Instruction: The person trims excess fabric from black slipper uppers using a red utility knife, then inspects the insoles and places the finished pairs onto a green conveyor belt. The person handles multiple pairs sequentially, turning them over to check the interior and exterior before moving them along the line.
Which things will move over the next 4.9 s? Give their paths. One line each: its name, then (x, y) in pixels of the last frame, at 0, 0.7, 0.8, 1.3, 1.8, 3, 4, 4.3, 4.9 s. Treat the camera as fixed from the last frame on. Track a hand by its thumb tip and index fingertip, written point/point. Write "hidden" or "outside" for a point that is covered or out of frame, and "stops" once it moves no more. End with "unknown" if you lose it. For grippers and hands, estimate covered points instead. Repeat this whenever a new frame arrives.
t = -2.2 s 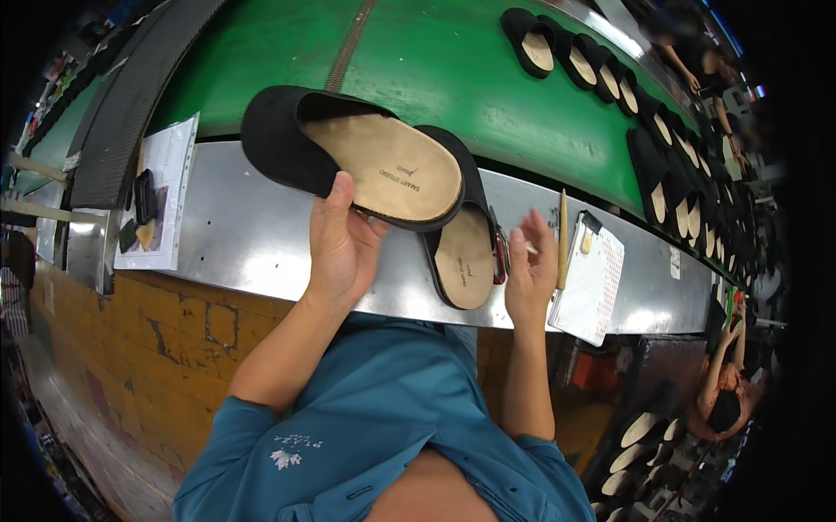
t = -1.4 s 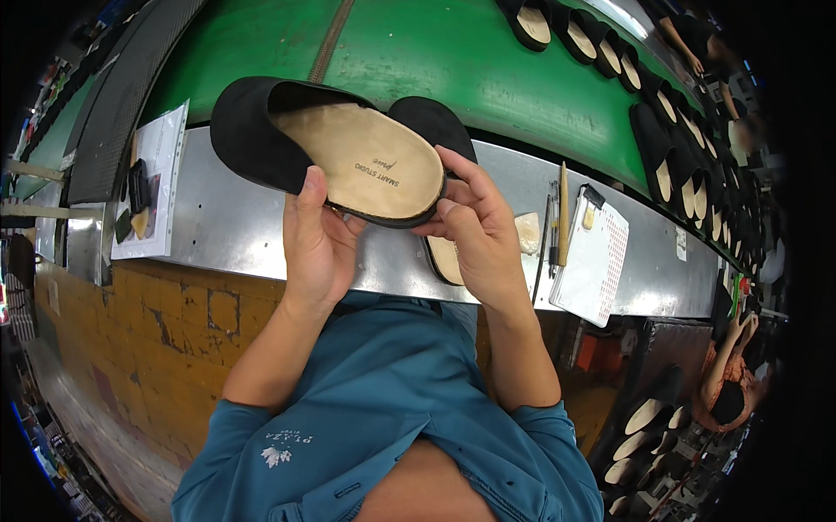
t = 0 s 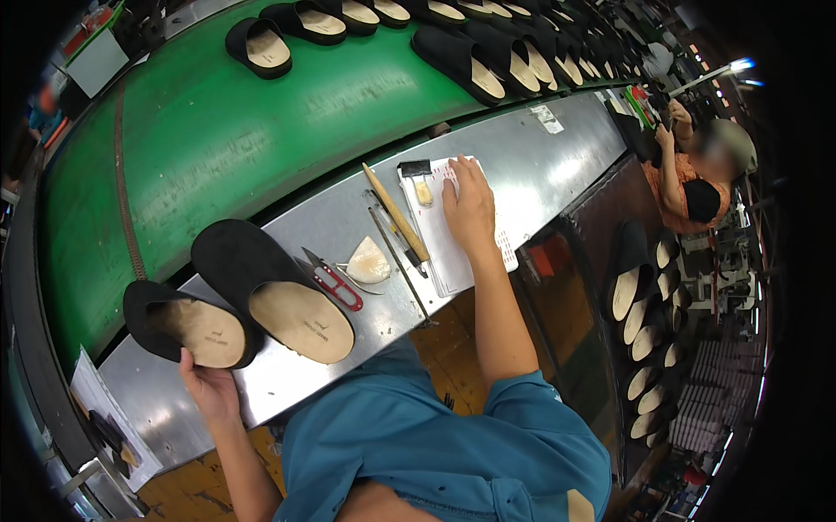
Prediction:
black slipper with tan insole: (191, 326) (189, 324) (189, 323) (176, 351) (178, 359) (198, 326) (190, 342) (188, 346) (186, 353)
left hand: (176, 356)/(185, 329) (179, 354)/(188, 323) (179, 353)/(191, 322) (165, 382)/(179, 345) (163, 394)/(167, 356) (167, 363)/(176, 326) unknown
right hand: (449, 182)/(453, 164) (449, 172)/(452, 165) (452, 170)/(453, 164) (452, 169)/(457, 164) (524, 168)/(498, 175) (408, 200)/(408, 189) (445, 204)/(446, 198) (448, 206)/(449, 198) (440, 205)/(443, 203)

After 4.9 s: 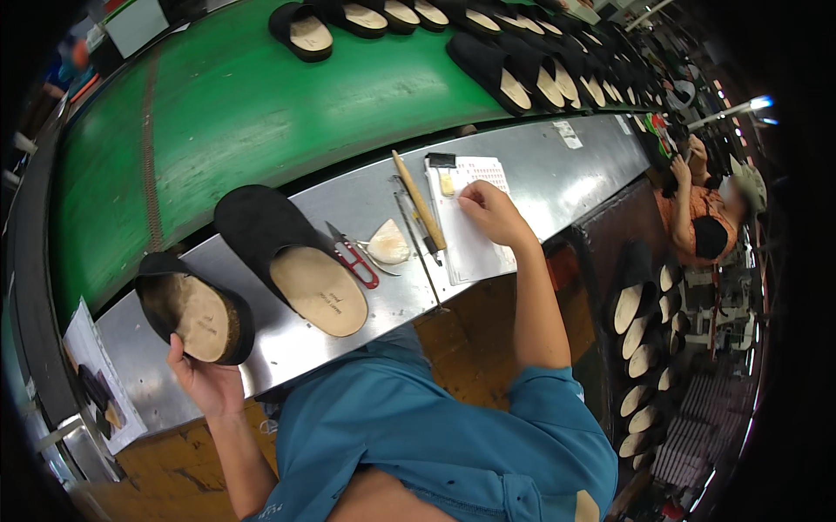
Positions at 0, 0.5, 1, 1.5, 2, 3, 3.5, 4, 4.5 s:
black slipper with tan insole: (193, 311) (200, 303) (185, 309) (185, 310) (217, 310) (231, 257) (385, 25) outside outside
black slipper with tan insole: (290, 260) (290, 260) (290, 260) (290, 260) (273, 243) (275, 169) outside outside outside
black slipper with tan insole: (302, 31) (302, 31) (302, 31) (302, 31) (302, 31) (302, 31) (302, 31) (302, 31) (292, 73)
black slipper with tan insole: (354, 14) (354, 14) (354, 14) (354, 14) (354, 14) (354, 14) (354, 14) (337, 9) (332, 52)
small red and white sticker: (458, 196) (279, 315) (268, 311) (260, 308) hidden hidden hidden hidden hidden
left hand: (171, 337)/(186, 303) (175, 342)/(192, 295) (169, 352)/(181, 303) (170, 347)/(182, 306) (229, 346)/(229, 317) (199, 290)/(227, 265) (259, 210)/(238, 203) (260, 215)/(229, 201) (262, 207)/(232, 193)
right hand: (461, 202)/(464, 201) (286, 325)/(282, 313) (273, 351)/(253, 308) (267, 314)/(251, 275) (282, 290)/(289, 271) (282, 242)/(301, 241) (429, 3)/(437, 7) (340, 22)/(364, 7) (320, 57)/(329, 55)

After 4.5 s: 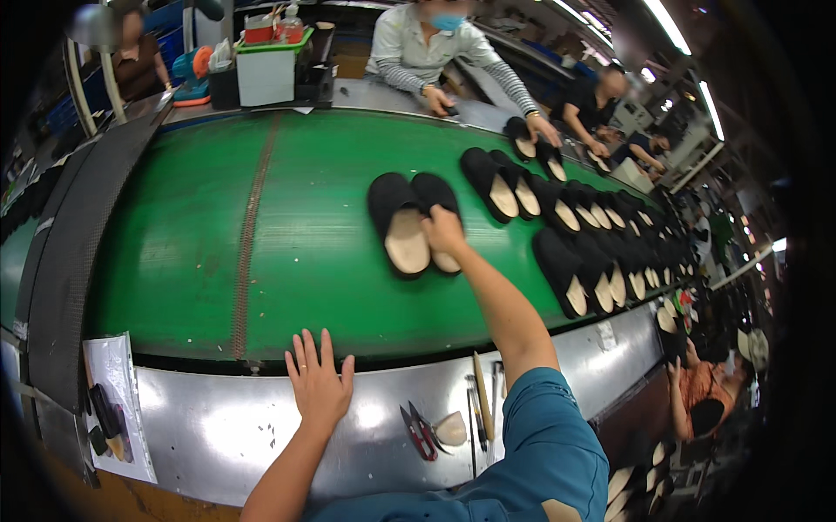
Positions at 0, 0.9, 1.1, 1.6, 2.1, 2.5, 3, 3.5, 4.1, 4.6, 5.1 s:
black slipper with tan insole: (398, 224) (426, 380) (459, 394) (486, 383) (363, 431) (300, 437) (312, 447) (311, 467) (273, 421) (312, 482) (608, 391)
black slipper with tan insole: (440, 219) (488, 419) (510, 431) (503, 437) (436, 419) (364, 437) (399, 430) (436, 464) (377, 435) (349, 426) (636, 395)
left hand: (351, 361)/(323, 334) (166, 463)/(175, 454) (160, 446)/(170, 432) (160, 465)/(172, 456) (206, 461)/(200, 429) (301, 465)/(275, 431) (296, 468)/(310, 441) (254, 494)/(296, 459) (246, 423)/(283, 404) (294, 406)/(320, 394) (349, 412)/(347, 389)
right hand: (427, 218)/(434, 218) (491, 355)/(492, 378) (519, 369)/(513, 391) (538, 363)/(532, 375) (406, 410)/(418, 431) (381, 458)/(404, 422) (425, 427)/(398, 417) (487, 447)/(439, 428) (419, 426)/(383, 409) (344, 483)/(353, 467) (616, 399)/(611, 406)

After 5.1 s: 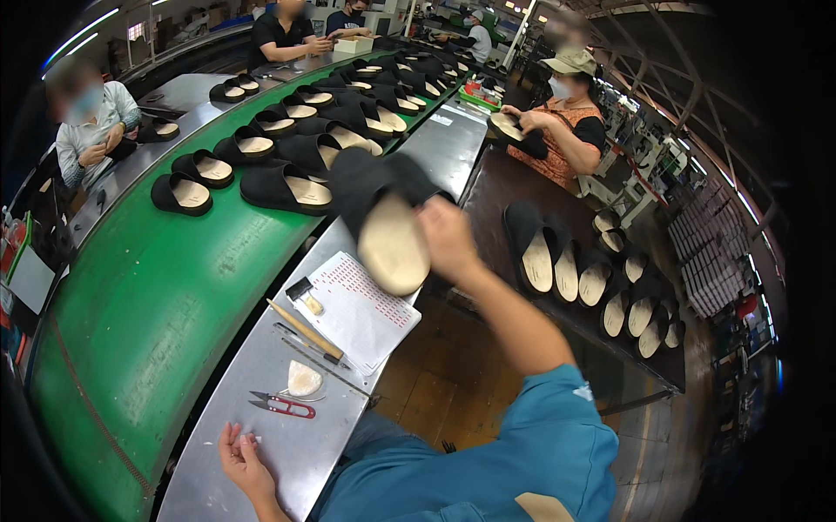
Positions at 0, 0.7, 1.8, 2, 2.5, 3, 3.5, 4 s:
black slipper with tan insole: (379, 219) (521, 168) stops
black slipper with tan insole: (415, 193) (542, 189) stops
black slipper with tan insole: (182, 194) (182, 194) (171, 201) (180, 203) (150, 332) (201, 484) (175, 488) (183, 493)
black slipper with tan insole: (204, 168) (204, 168) (189, 172) (198, 173) (161, 287) (197, 440) (184, 450) (198, 460)
left hand: (241, 437)/(227, 422) (240, 437)/(232, 423) (249, 411)/(235, 405) (253, 410)/(238, 405) (221, 408)/(193, 396) (223, 488)/(194, 486) (201, 508)/(163, 482) outside/(174, 492)
right hand: (420, 214)/(425, 223) (289, 487)/(284, 481) (200, 193)/(204, 178) (198, 185)/(204, 177) (172, 301)/(176, 294) (215, 418)/(213, 398) (217, 422)/(194, 389) (226, 388)/(200, 414)

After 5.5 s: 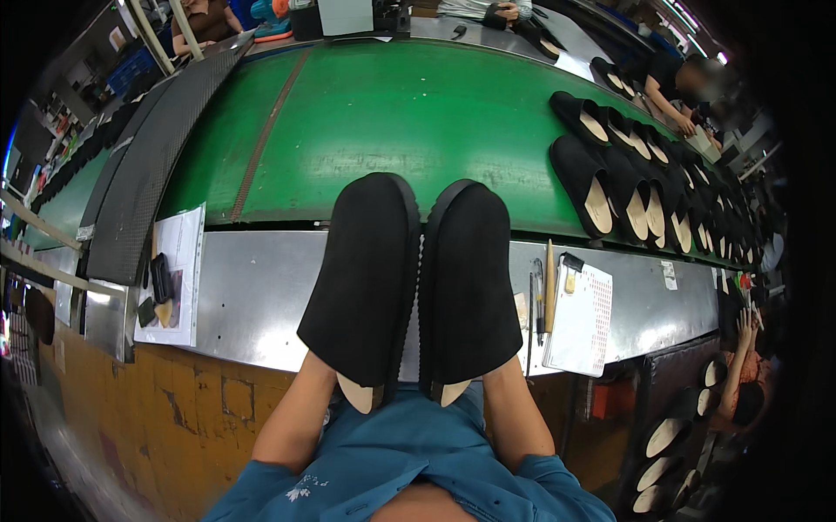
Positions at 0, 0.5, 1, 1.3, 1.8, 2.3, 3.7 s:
black slipper with tan insole: (362, 287) (354, 262) (294, 318) (315, 313) (522, 302) (724, 417) hidden
black slipper with tan insole: (468, 287) (479, 266) (385, 292) (397, 305) (574, 285) (720, 447) hidden
black slipper with tan insole: (627, 196) (627, 196) (627, 196) (627, 196) (627, 196) (627, 196) (607, 188)
left hand: (321, 285)/(357, 270) (289, 296)/(312, 278) (314, 275)/(342, 256) (375, 268)/(393, 256) (416, 280)/(418, 263) (415, 274)/(417, 265) (419, 262)/(415, 248)
right hand: (482, 290)/(462, 272) (535, 286)/(497, 271) (436, 277)/(396, 273) (405, 328)/(416, 306) (549, 329)/(551, 338) (724, 438)/(713, 448) (623, 192)/(628, 188)

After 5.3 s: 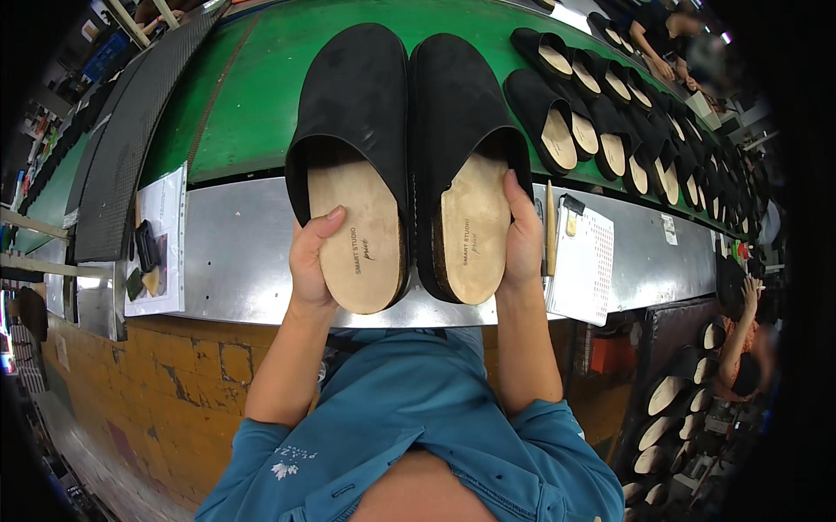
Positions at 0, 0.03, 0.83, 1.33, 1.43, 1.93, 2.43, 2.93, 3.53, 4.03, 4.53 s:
black slipper with tan insole: (349, 167) (348, 167) (332, 216) (332, 211) (332, 204) (346, 230) (328, 210) (337, 220) (361, 181) (341, 189) (334, 212)
black slipper with tan insole: (468, 170) (468, 168) (418, 214) (412, 217) (412, 217) (412, 217) (412, 217) (414, 217) (454, 182) (452, 187) (442, 200)
off-white crepe rubber eraser: (514, 248) (514, 248) (514, 248) (525, 233) (519, 219) (362, 237) (514, 196) (528, 237) stops
left hand: (329, 210)/(356, 186) (326, 209)/(356, 186) (310, 231)/(299, 198) (338, 207)/(342, 214) (298, 206)/(329, 191) (222, 257)/(342, 199) (317, 237)/(340, 208) (292, 224)/(295, 218) (298, 176)/(346, 160) (292, 189)/(332, 171) (314, 215)/(351, 193)
right hand: (507, 173)/(476, 153) (511, 171)/(473, 154) (439, 235)/(464, 192) (516, 232)/(530, 213) (509, 221)/(529, 193) (343, 244)/(362, 225) (502, 197)/(517, 172) (435, 243)/(466, 217) (485, 190)/(466, 171) (513, 175)/(469, 159) (496, 201)/(453, 190)

